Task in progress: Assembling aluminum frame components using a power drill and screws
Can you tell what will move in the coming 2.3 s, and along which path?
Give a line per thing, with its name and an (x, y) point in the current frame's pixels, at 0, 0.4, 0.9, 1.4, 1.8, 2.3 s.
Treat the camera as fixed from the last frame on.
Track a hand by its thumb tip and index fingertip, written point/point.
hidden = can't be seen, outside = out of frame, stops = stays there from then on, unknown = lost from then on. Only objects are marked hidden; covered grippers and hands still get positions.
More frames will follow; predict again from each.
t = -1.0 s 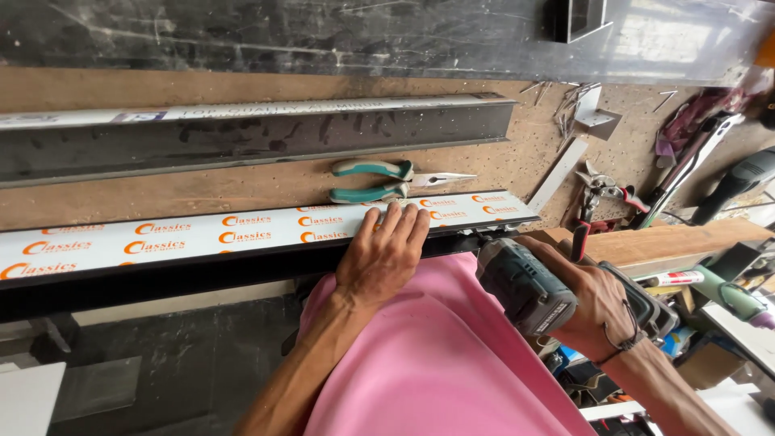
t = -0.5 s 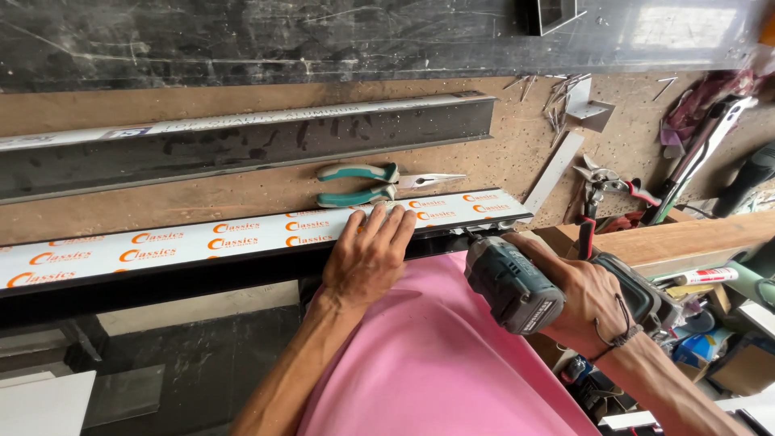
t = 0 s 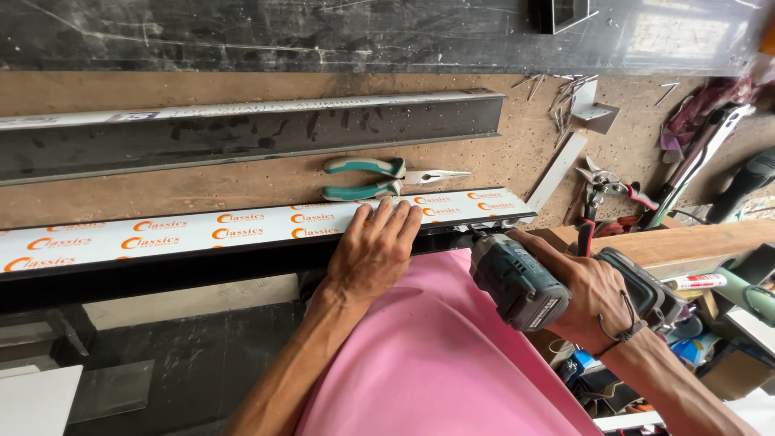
teal and black cordless drill: (530, 285) (533, 279) (534, 278) (706, 293) outside outside
left hand: (406, 227)/(418, 208) (410, 223)/(412, 208) (404, 223)/(410, 209) (460, 261)/(432, 209) (513, 214)/(529, 214) (522, 217)/(523, 217)
right hand: (526, 300)/(513, 234) (530, 294)/(513, 231) (535, 287)/(511, 225) (698, 292)/(706, 245) (756, 235)/outside (768, 151)/outside

